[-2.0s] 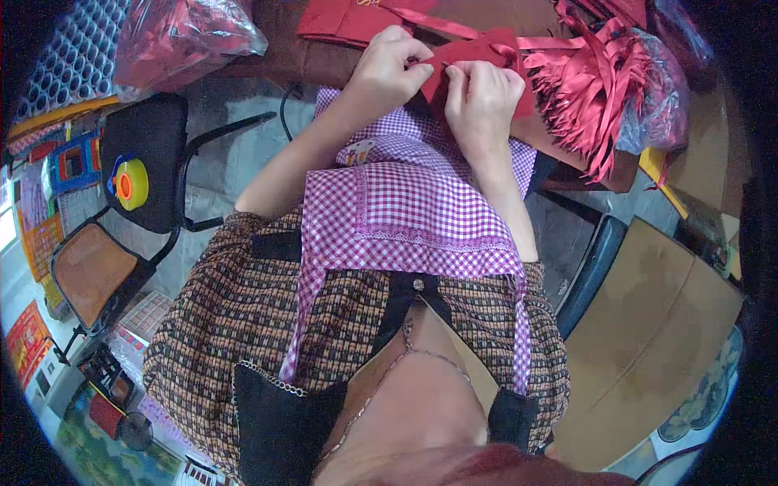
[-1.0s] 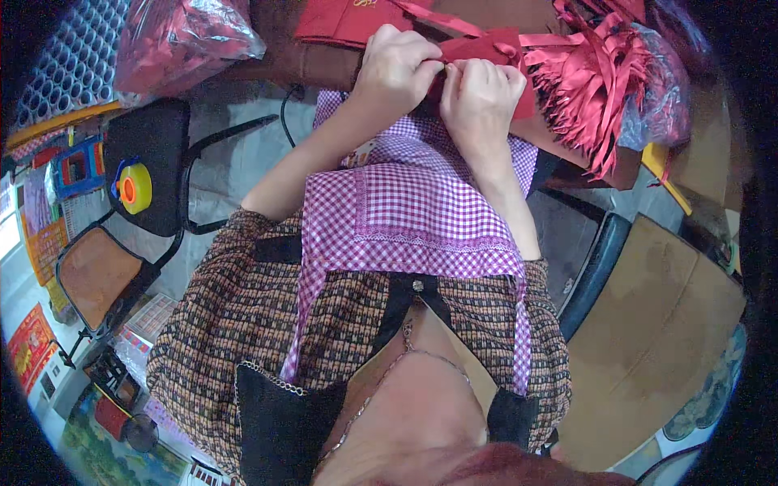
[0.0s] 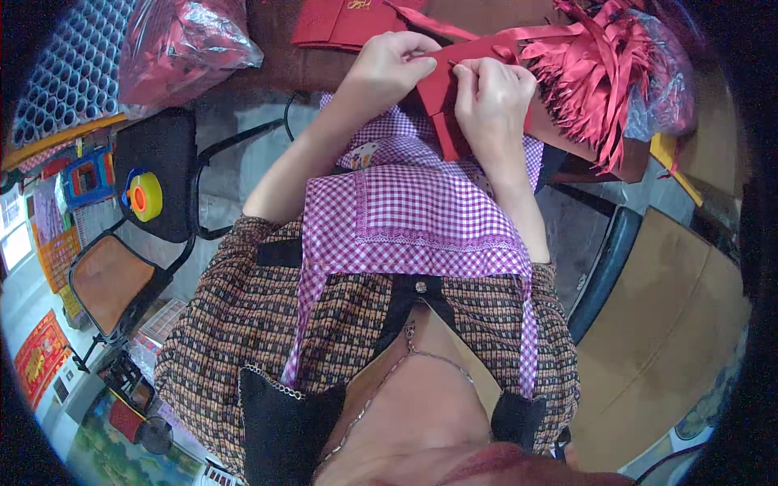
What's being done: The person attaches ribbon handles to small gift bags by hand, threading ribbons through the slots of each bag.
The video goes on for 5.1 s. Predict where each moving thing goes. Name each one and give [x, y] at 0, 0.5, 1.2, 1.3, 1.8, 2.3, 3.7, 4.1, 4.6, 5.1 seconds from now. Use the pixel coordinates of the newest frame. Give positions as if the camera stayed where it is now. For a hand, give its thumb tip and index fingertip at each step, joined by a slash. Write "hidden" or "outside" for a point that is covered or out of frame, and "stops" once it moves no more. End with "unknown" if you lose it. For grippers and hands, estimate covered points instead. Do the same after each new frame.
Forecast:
red gift bag with gold logo: [456, 91] [454, 91] [466, 66] [467, 62] [482, 107] [501, 124] [486, 116] [475, 89] [472, 88] [497, 57]
red satin ribbon: [503, 51] [511, 52] [506, 53] [508, 52] [545, 58] [533, 55] [526, 71] [528, 49] [521, 43] [500, 35]
left hand: [436, 65]/[438, 51] [435, 62]/[442, 51] [445, 67]/[450, 53] [447, 66]/[453, 53] [453, 53]/[460, 45] [465, 67]/[478, 59] [464, 63]/[463, 61] [460, 55]/[462, 45] [466, 57]/[471, 44] [467, 61]/[476, 48]
right hand: [461, 67]/[469, 72] [462, 69]/[470, 74] [458, 70]/[470, 74] [462, 68]/[472, 72] [512, 70]/[514, 66] [546, 65]/[543, 54] [527, 77]/[526, 70] [488, 71]/[494, 67] [487, 70]/[494, 69] [484, 74]/[489, 71]

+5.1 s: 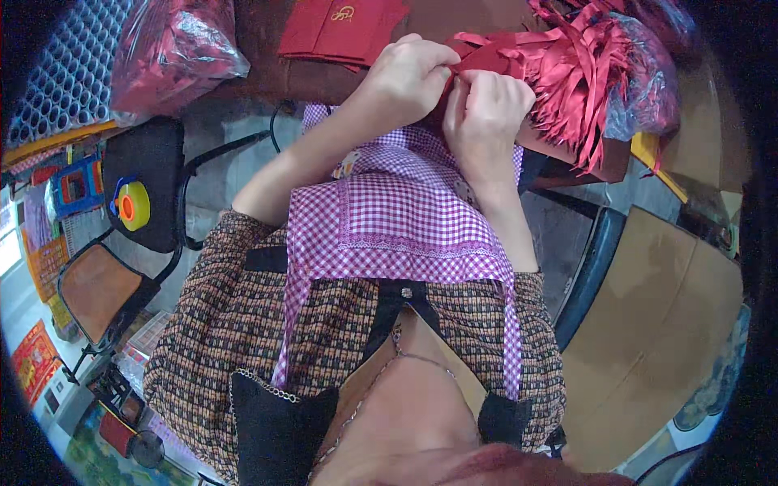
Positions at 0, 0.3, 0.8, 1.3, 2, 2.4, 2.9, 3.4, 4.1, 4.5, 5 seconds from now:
red gift bag with gold logo: [474, 63] [478, 64] [481, 64] [468, 96] [457, 116] [470, 121] [436, 126] [458, 127] [456, 72] [444, 83] [400, 82]
red satin ribbon: [477, 43] [470, 38] [477, 38] [478, 54] [452, 80] [453, 95] [462, 132] [491, 60] [376, 43] hidden hidden
left hand: [445, 69]/[454, 56] [449, 77]/[458, 69] [453, 79]/[460, 69] [438, 70]/[452, 60] [437, 89]/[448, 77] [446, 102]/[461, 93] [436, 79]/[442, 69] [427, 76]/[435, 67] [382, 9]/[397, 6] [403, 53]/[407, 37] [376, 55]/[387, 40]
right hand: [462, 80]/[466, 77] [467, 78]/[473, 78] [464, 81]/[472, 78] [498, 66]/[496, 48] [479, 96]/[477, 91] [470, 94]/[460, 81] [464, 86]/[458, 85] [532, 32]/[523, 28] [489, 116]/[490, 85] [484, 105]/[470, 90] [481, 47]/[478, 35]

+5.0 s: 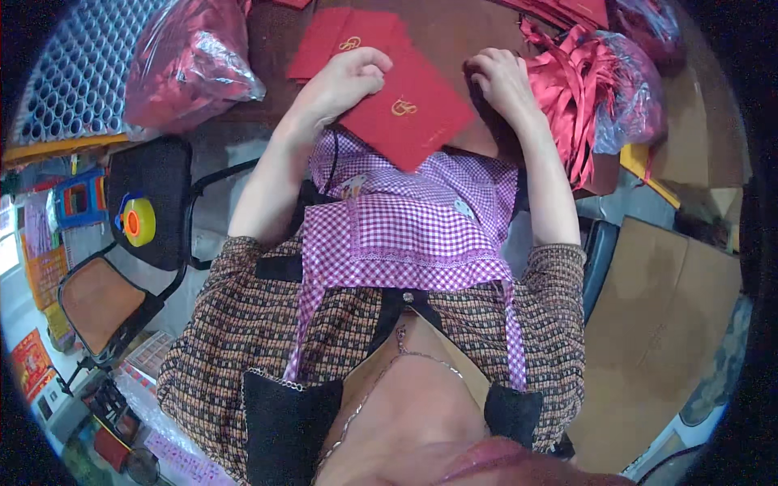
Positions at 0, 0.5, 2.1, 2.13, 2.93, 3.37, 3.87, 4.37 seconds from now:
red gift bag with gold logo: [405, 109] [412, 128] [417, 155] [417, 154] [432, 147] [432, 146] [427, 139] [431, 151]
red satin ribbon: [525, 67] [475, 73] [446, 107] [446, 106] [469, 120] [466, 117] [461, 105] [464, 123]
left hand: [383, 84]/[393, 69] [393, 86]/[405, 75] [430, 117]/[426, 105] [429, 115]/[425, 103] [442, 108]/[452, 102] [438, 108]/[449, 105] [439, 100]/[448, 96] [443, 107]/[444, 105]
right hand: [477, 74]/[475, 63] [478, 73]/[474, 63] [447, 114]/[454, 106] [450, 115]/[454, 104] [473, 104]/[468, 96] [470, 105]/[465, 95] [461, 114]/[468, 107] [475, 106]/[469, 94]

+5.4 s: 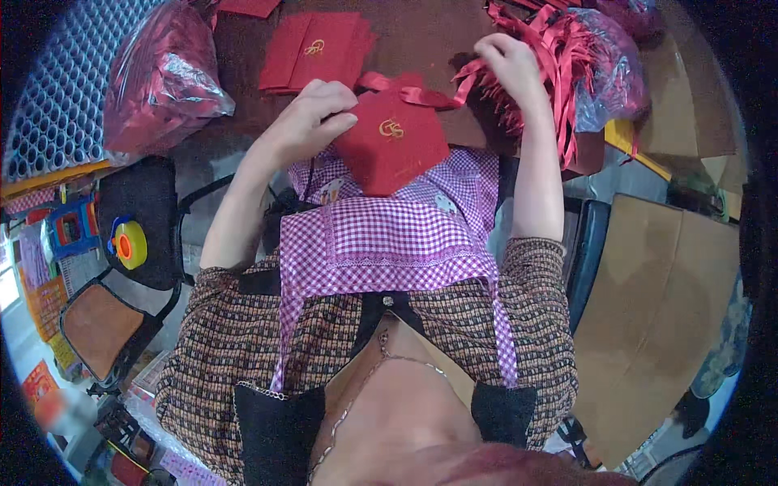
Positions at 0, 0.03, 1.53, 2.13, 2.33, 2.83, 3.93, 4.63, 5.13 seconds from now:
red gift bag with gold logo: [390, 136] [389, 134] [394, 127] [387, 133] [384, 132] [378, 135] [373, 132] [370, 134] [373, 139]
red satin ribbon: [447, 97] [445, 97] [452, 82] [418, 87] [420, 85] [418, 83] [419, 88] [415, 88] [411, 87]
left hand: [349, 120]/[351, 105] [347, 120]/[350, 105] [348, 111]/[361, 96] [355, 110]/[363, 97] [356, 109]/[364, 95] [355, 110]/[362, 97] [358, 115]/[364, 100] stops
right hand: [484, 45]/[483, 39] [480, 48]/[482, 44] [545, 69]/[524, 51] [402, 124]/[397, 115] [390, 121]/[392, 114] [382, 118]/[390, 114] [378, 125]/[387, 123] [376, 127]/[386, 124] [372, 120]/[384, 119]

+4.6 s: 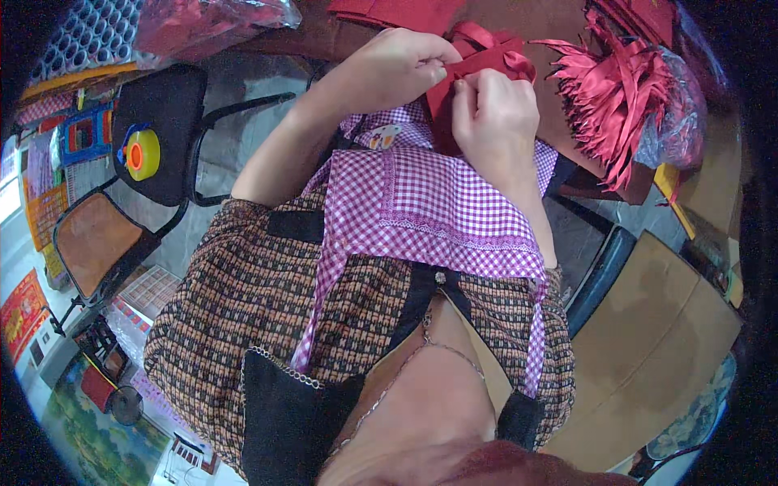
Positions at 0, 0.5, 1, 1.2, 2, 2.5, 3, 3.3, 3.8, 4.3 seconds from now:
red gift bag with gold logo: [452, 91] [452, 96] [468, 98] [485, 107] [498, 124] [508, 107] outside outside outside hidden
red satin ribbon: [469, 32] [467, 31] [471, 31] [482, 33] [501, 27] [512, 24] hidden hidden hidden hidden
red satin ribbon: [515, 62] [508, 59] [493, 66] [499, 88] [502, 120] [508, 80] outside hidden hidden hidden
left hand: [443, 70]/[452, 59] [443, 70]/[453, 58] [453, 70]/[455, 50] [476, 85]/[469, 55] [473, 94]/[471, 73] [470, 82]/[468, 70] outside outside outside outside
right hand: [461, 86]/[473, 87] [458, 77]/[469, 81] [491, 86]/[500, 76] [513, 61]/[515, 50] [486, 83]/[482, 79] outside/[553, 1] [571, 44]/[555, 22] [551, 25]/[535, 13] [587, 47]/[580, 36] [576, 30]/[573, 22]

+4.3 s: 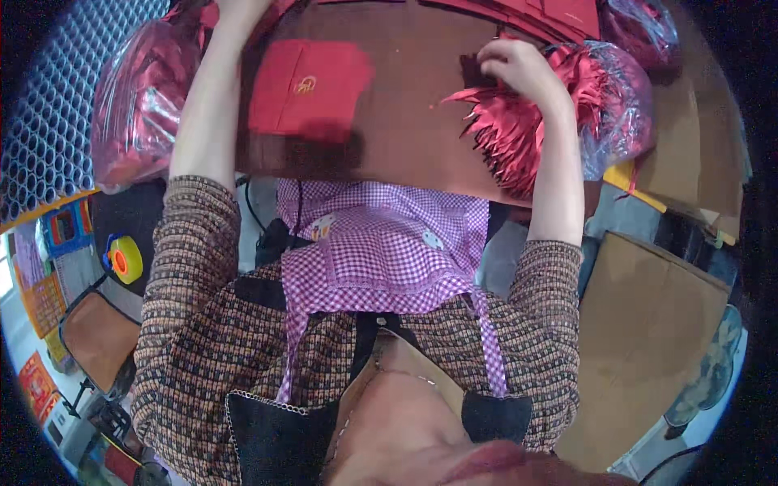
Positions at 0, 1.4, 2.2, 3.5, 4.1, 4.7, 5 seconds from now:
red gift bag with gold logo: [308, 86] [314, 76] [346, 58] [389, 124] [393, 139] stops
red satin ribbon: [489, 63] [348, 152] [389, 115] [430, 111] [428, 104] [425, 111] [425, 113]
stack of flat red gift bags: [306, 95] [306, 95] [341, 74] [367, 51] stops
left hand: outside [322, 69]/[315, 28] [341, 44]/[299, 46] [397, 90]/[394, 71] [402, 106]/[401, 86] [404, 108]/[405, 85] [405, 114]/[410, 87]
right hand: [492, 65]/[489, 55] [337, 137]/[325, 145] [412, 58]/[402, 64] [435, 103]/[442, 99] [434, 108]/[442, 107] [428, 115]/[437, 115] [428, 117]/[437, 119]

